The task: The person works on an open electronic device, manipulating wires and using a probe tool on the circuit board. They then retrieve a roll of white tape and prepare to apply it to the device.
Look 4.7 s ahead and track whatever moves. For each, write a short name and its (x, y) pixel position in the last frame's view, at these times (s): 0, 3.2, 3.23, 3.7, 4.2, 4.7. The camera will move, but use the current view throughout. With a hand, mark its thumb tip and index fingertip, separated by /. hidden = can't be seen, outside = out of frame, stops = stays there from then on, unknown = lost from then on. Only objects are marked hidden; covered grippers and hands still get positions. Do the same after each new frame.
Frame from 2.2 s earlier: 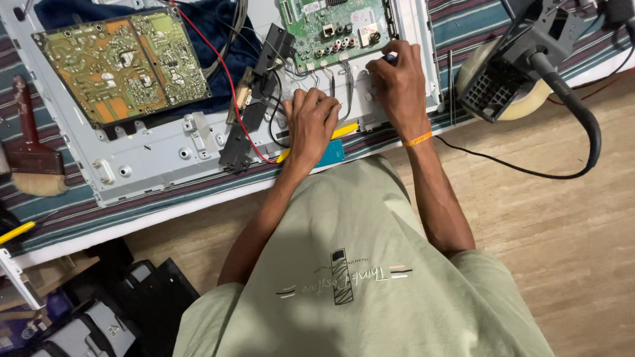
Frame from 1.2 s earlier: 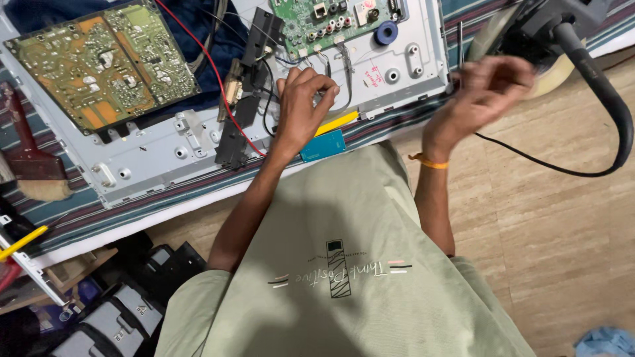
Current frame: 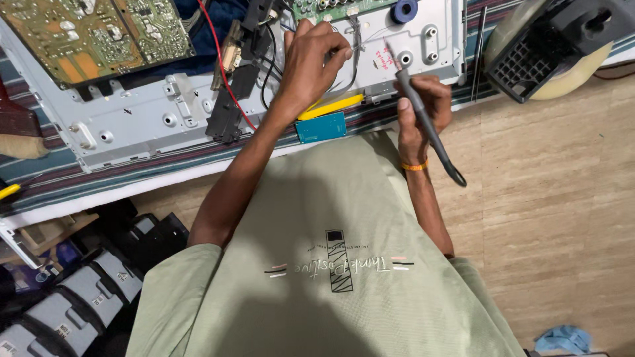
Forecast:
gray soldering iron: (419, 111) (421, 122) (421, 122) (429, 121) (542, 149) outside
gray wire cable: (355, 55) (356, 94) (356, 94) (361, 90) (373, 91) (381, 84)
left hand: (349, 55)/(345, 55) (357, 69)/(346, 69) (356, 69)/(346, 69) (356, 72)/(346, 73) (368, 71)/(360, 70) (366, 71)/(358, 76)
right hand: (404, 99)/(417, 82) (397, 106)/(404, 94) (396, 106)/(404, 94) (407, 109)/(413, 96) (525, 122)/(543, 110) outside

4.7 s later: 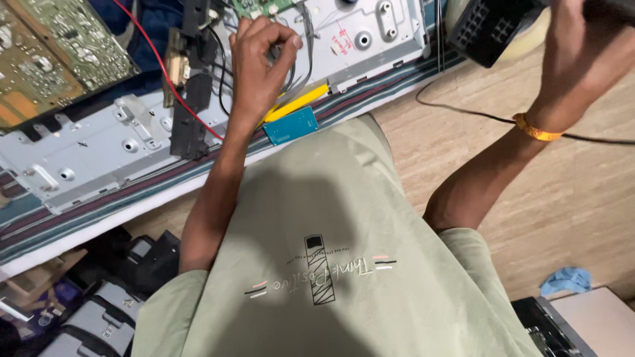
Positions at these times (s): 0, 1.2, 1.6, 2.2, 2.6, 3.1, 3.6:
gray soldering iron: (607, 10) (563, 29) stops
left hand: (298, 40)/(293, 47) (298, 48)/(295, 50) (299, 47)/(298, 46) (297, 59)/(302, 56) (300, 68)/(302, 63) stops

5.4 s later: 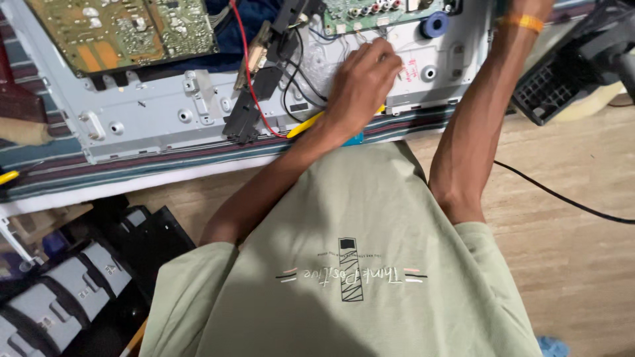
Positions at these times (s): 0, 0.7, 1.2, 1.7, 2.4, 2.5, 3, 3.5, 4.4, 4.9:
gray wire cable: (384, 35) (381, 63) (381, 63) (381, 63) (385, 58) (386, 60) (387, 61) (384, 62) (379, 59) (379, 51)
left hand: (397, 72)/(398, 64) (356, 74)/(355, 66) (327, 67)/(329, 57) (361, 70)/(362, 56) (383, 72)/(384, 54) (383, 71)/(385, 54) (382, 74)/(388, 58) (380, 78)/(382, 63) (372, 77)/(377, 58) (371, 71)/(375, 60)

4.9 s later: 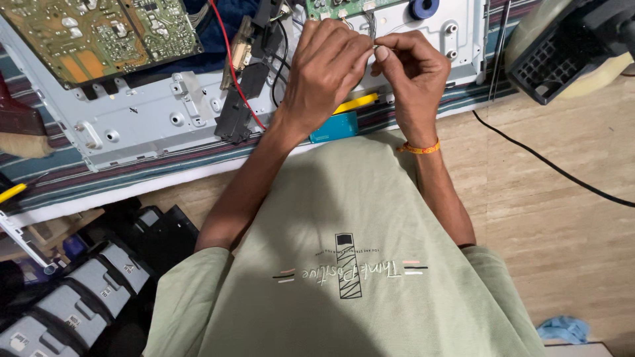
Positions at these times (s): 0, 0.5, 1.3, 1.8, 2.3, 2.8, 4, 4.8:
blue-handled wire cutters: hidden hidden outside outside outside (409, 94) (378, 105) (378, 107)
gray wire cable: (373, 32) (374, 34) (380, 41) (379, 43) (380, 40) (376, 42) (370, 55) (369, 56)
left hand: (365, 55)/(368, 42) (367, 60)/(364, 53) (361, 52)/(355, 46) (364, 43)/(359, 36) (364, 50)/(359, 44) (359, 58)/(353, 54) (351, 81)/(351, 69) (359, 76)/(358, 62)
right hand: (380, 49)/(379, 44) (381, 55)/(381, 52) (422, 16)/(423, 16) unknown

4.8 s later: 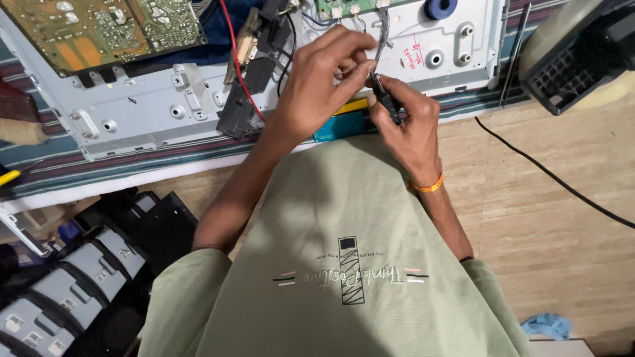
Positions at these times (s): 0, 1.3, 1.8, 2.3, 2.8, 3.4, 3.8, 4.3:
blue solder wire spool: (440, 7) (440, 7) (440, 7) (440, 7) (440, 7) (440, 7) (442, 28) (358, 55)
gray soldering iron: outside outside outside outside outside outside outside (440, 74)
blue-handled wire cutters: (387, 99) (486, 38) (429, 62) hidden hidden outside stops
gray wire cable: (381, 44) (385, 31) (384, 35) (387, 50) stops
left hand: (368, 65)/(368, 49) (390, 79)/(387, 72) (387, 74)/(382, 69) (353, 86)/(375, 65) (342, 70)/(345, 60) (428, 58)/(436, 26) (444, 37)/(450, 7) (367, 71)/(368, 34)
right hand: (376, 98)/(378, 75) (468, 39)/(477, 26) (402, 69)/(417, 53) outside outside outside outside (398, 68)/(420, 56)

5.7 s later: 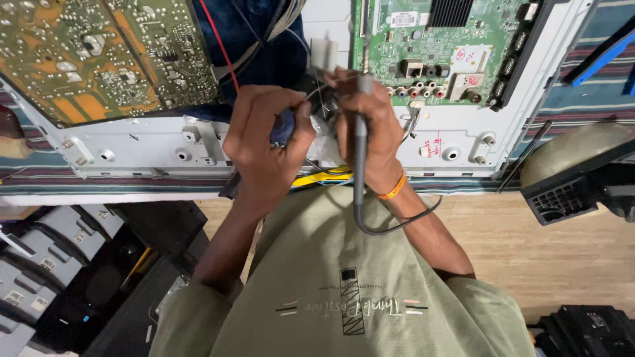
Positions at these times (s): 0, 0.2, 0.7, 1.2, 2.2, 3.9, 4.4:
blue solder wire spool: (283, 127) (295, 111) hidden hidden hidden (289, 57) hidden
gray soldering iron: (361, 129) (398, 140) (432, 135) (416, 130) (409, 126) (425, 146) (489, 215)
left hand: (303, 107)/(296, 98) (315, 91)/(309, 80) (326, 69)/(328, 53) (326, 68)/(331, 53) (324, 69)/(329, 55) (315, 56)/(297, 45) unknown
right hand: (342, 101)/(351, 93) (374, 119)/(387, 88) (414, 106)/(434, 99) (390, 101)/(408, 92) (385, 95)/(402, 84) (402, 108)/(420, 97) (471, 158)/(491, 148)

